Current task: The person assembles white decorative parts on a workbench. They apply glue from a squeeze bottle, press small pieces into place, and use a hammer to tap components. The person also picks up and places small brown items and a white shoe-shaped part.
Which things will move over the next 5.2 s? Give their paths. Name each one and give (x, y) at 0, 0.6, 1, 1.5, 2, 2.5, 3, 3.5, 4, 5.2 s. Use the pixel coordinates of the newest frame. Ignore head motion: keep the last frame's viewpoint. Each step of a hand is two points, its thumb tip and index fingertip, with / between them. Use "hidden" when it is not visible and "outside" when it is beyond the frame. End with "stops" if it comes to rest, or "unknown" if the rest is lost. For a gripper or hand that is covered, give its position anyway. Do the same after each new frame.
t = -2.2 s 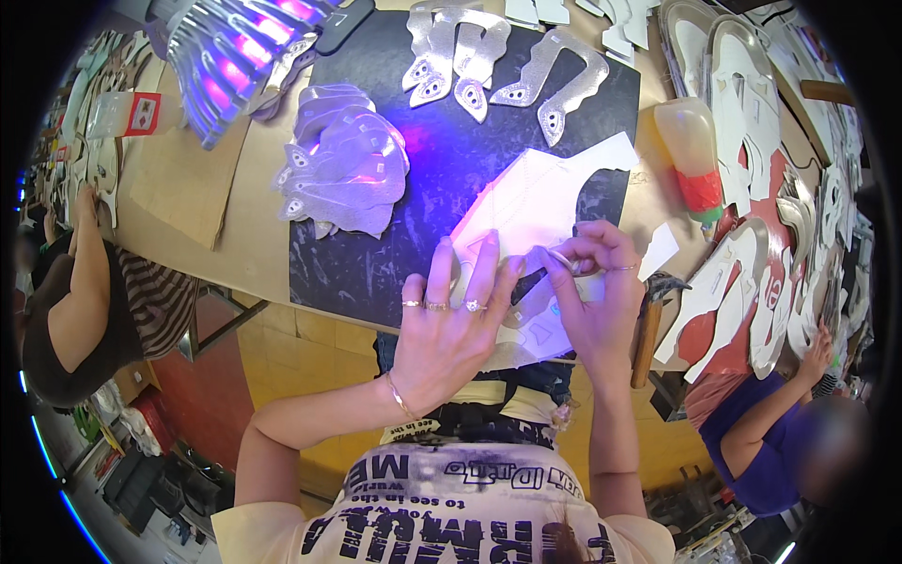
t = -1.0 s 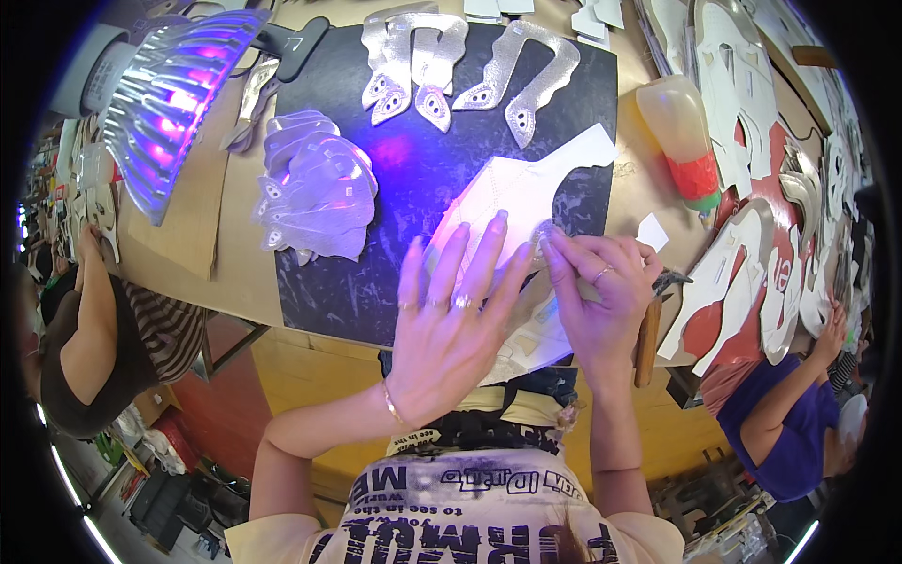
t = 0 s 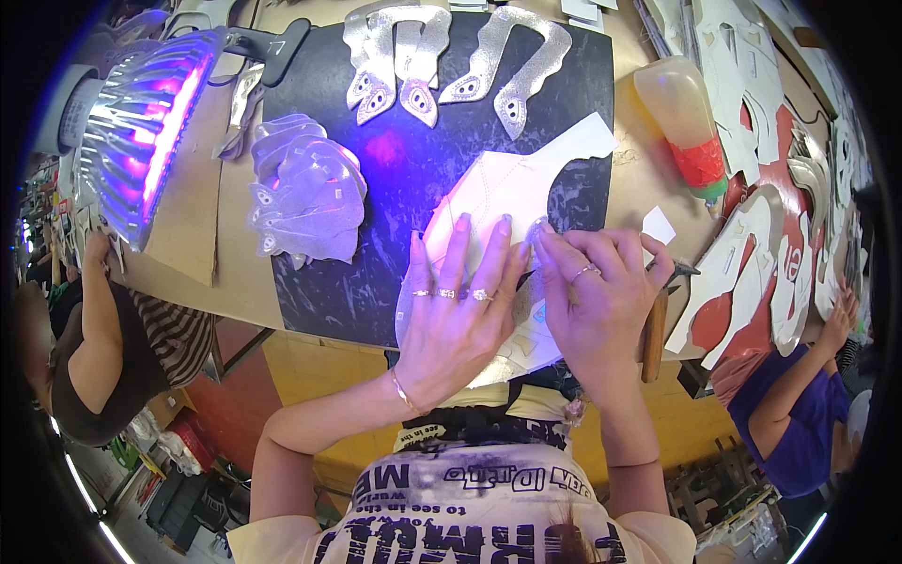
white shoe upper: (510, 247) (506, 248) (505, 253) (510, 267) (503, 291) (492, 289) (460, 341) (513, 205) (536, 211) (499, 253)
silver U-shaped eyelet trim: (527, 275) (518, 274) (523, 279) (515, 289) (506, 303) (498, 300) (511, 246) (521, 196) (534, 208) (500, 256)
wooden-handled hammer: (655, 320) (655, 320) (655, 320) (655, 320) (655, 320) (655, 320) (655, 320) (657, 309) (658, 299) (571, 318)
left hand: (493, 296)/(516, 248) (502, 297)/(515, 242) (497, 293)/(511, 245) (495, 305)/(502, 256) (478, 380)/(470, 343) outside outside outside (529, 221)/(535, 163) outside
right hand: (551, 257)/(545, 229) (549, 248)/(546, 221) (561, 261)/(545, 220) (558, 283)/(538, 229) (615, 261)/(579, 212) (484, 211)/(471, 158) (501, 299)/(523, 277) (601, 251)/(628, 224) (632, 306)/(679, 289) (586, 314)/(581, 282)

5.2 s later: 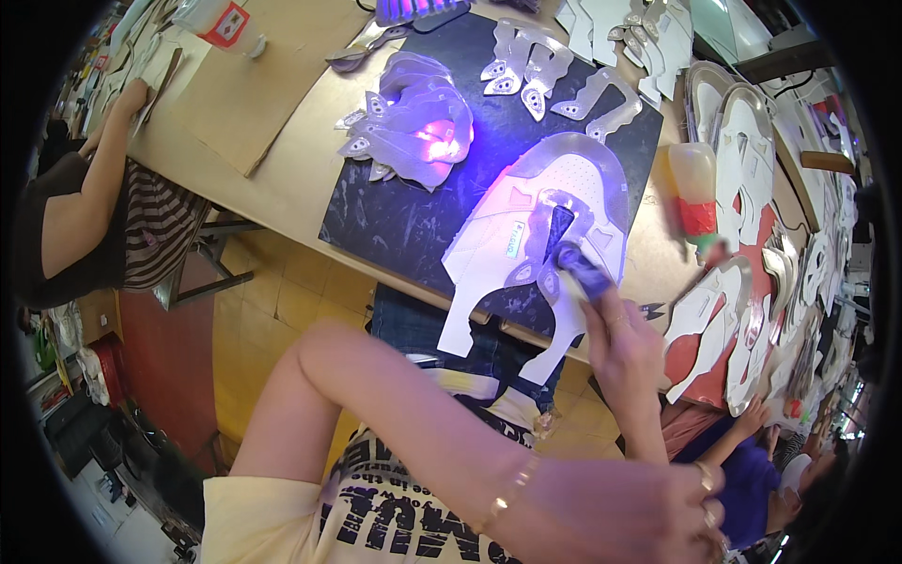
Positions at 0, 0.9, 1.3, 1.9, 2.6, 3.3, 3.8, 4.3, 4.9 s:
white shoe upper: (543, 240) (543, 240) (543, 240) (537, 225) (541, 236) (545, 236) (598, 211) (634, 9) (632, 13)
silver U-shaped eyelet trim: (554, 233) (554, 233) (554, 233) (549, 221) (557, 226) (553, 237) (608, 209) (635, 7) (634, 9)
wooden-handled hammer: (599, 293) (668, 271) (617, 249) (587, 220) (568, 279) (633, 262) (669, 296) (651, 284) (660, 288)
left hand: outside/(691, 550) outside (571, 482)/(596, 456) (537, 335)/(564, 274) (465, 243)/(469, 224) (472, 241)/(473, 197) (527, 184)/(533, 150) (606, 14)/outside (563, 282)/(579, 229)
right hand: (600, 305)/(609, 271) (629, 284)/(665, 245) (610, 267)/(626, 232) (577, 246)/(591, 195) (571, 303)/(577, 271) (605, 285)/(625, 252) (643, 294)/(638, 279) (619, 284)/(623, 274) (700, 265)/(711, 267)

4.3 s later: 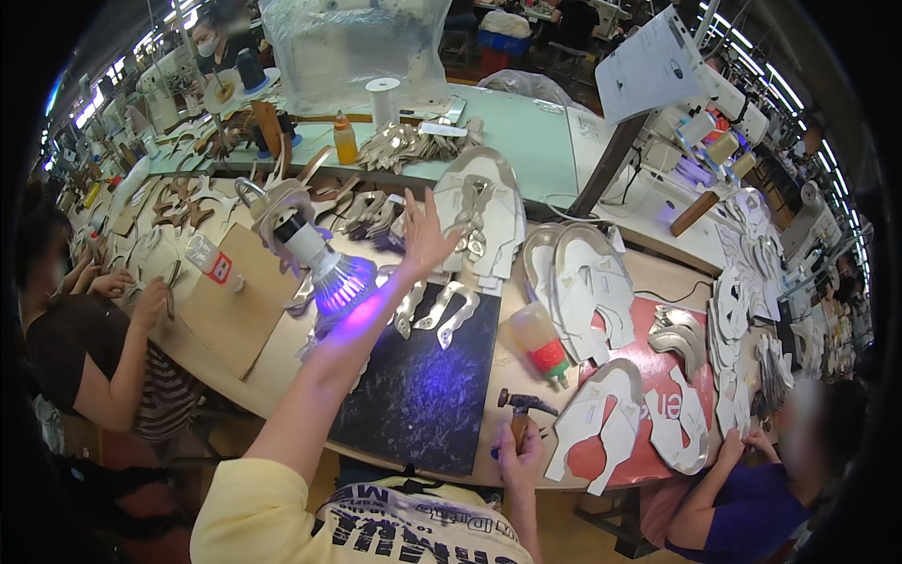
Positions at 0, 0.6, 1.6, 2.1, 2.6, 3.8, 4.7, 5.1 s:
white shoe upper: (593, 286) (593, 286) (589, 295) (595, 292) (614, 281) (434, 405) stops
left hand: (457, 229)/(423, 189) (459, 437)/(460, 399) (458, 438)/(458, 401) (463, 437)/(464, 400) (449, 444)/(456, 428) (491, 501)/(498, 485) (385, 426)/(381, 406) (387, 428)/(386, 407)
right hand: (504, 427)/(508, 419) (563, 389)/(577, 386) (603, 278)/(622, 262) (617, 278)/(631, 272) (657, 283)/(667, 270) (376, 330)/(385, 324) (436, 337)/(437, 324) (443, 337)/(445, 327)

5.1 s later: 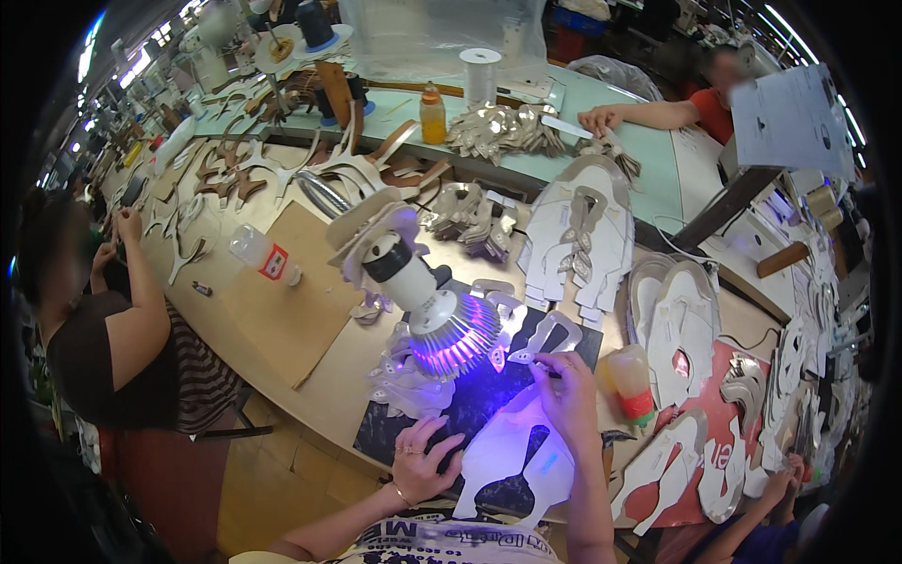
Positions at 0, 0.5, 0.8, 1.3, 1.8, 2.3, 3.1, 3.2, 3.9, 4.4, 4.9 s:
bunch of yellow rubber bands: hidden (262, 53) (262, 53) (262, 53) (287, 51) (280, 53) outside outside (519, 5) (610, 381) (628, 379)
left hand: (457, 455)/(460, 436) (468, 449)/(470, 433) (471, 447)/(471, 431) (228, 101)/(233, 96) (283, 65)/(285, 58) (273, 43)/(268, 46) outside outside outside (582, 380)/(577, 375) (549, 438)/(569, 413)
right hand: (536, 370)/(539, 358) (555, 368)/(559, 360) (545, 374)/(548, 362) (526, 409)/(537, 394) (520, 423)/(540, 413) (519, 424)/(540, 415) (515, 421)/(536, 410) (515, 420)/(538, 411) (527, 423)/(541, 413) (670, 361)/(620, 311) (602, 348)/(576, 319)

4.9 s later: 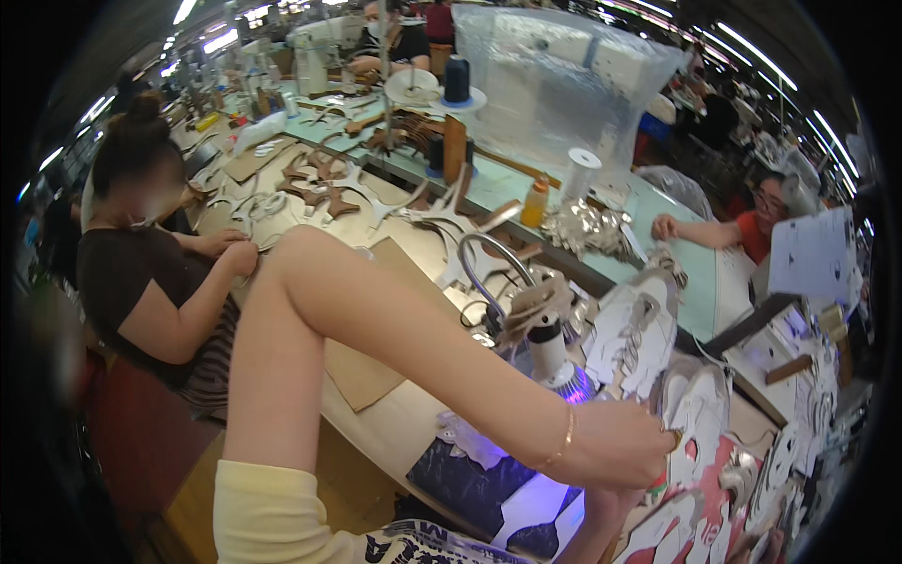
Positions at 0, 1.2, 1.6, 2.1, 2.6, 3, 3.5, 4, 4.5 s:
bunch of yellow rubber bands: (672, 440) hidden (560, 482) (571, 470) (583, 470) (583, 470) (567, 464) (555, 466) (578, 460)
left hand: (617, 477)/(630, 461) (558, 437)/(595, 455) (536, 418)/(585, 437) (546, 407)/(602, 428) (565, 409)/(612, 430) (565, 412)/(611, 432) (568, 418)/(594, 438) (545, 430)/(569, 447) (569, 438)/(583, 455)
right hand: (648, 422)/(635, 397) (541, 515)/(557, 443) (550, 487)/(569, 472) (562, 475)/(574, 471) (604, 462)/(614, 457) (602, 465)/(609, 461) (667, 422)/(678, 413) (703, 287)/(700, 289) (687, 276)/(691, 297)

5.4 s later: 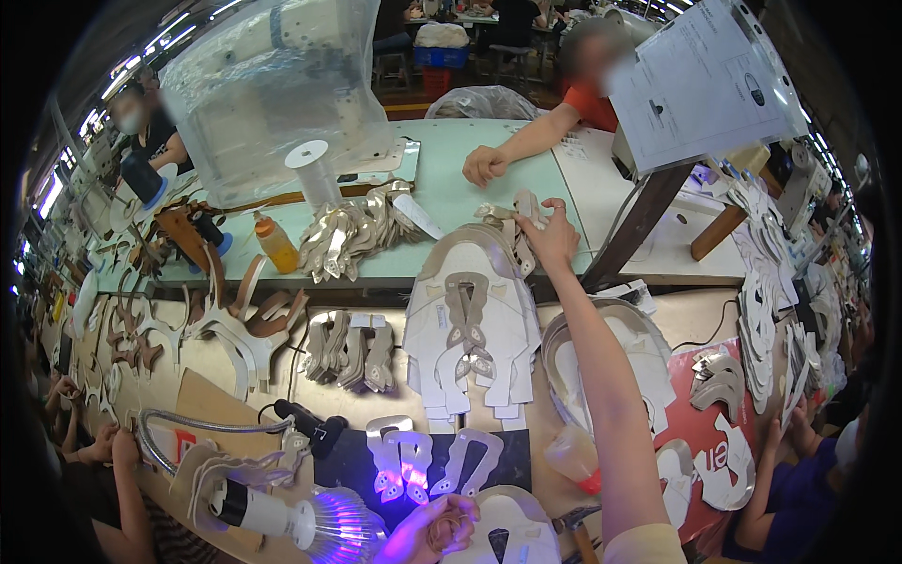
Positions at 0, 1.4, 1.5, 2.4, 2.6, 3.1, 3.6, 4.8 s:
bunch of yellow rubber bands: (447, 529) (478, 551) (481, 562) outside hidden hidden hidden outside
bundle of silver trim pieces: (519, 228) (502, 379) (521, 426) outside outside outside outside outside
left hand: (441, 494)/(470, 502) (499, 550)/(499, 539) (495, 560)/(491, 548) outside/(413, 540) outside/(459, 526) outside/(485, 555) outside outside
right hand: (515, 217)/(546, 205) (544, 192)/(592, 163) (567, 206)/(618, 172) outside/(549, 525) outside/(510, 559) outside outside (532, 270)/(533, 281)

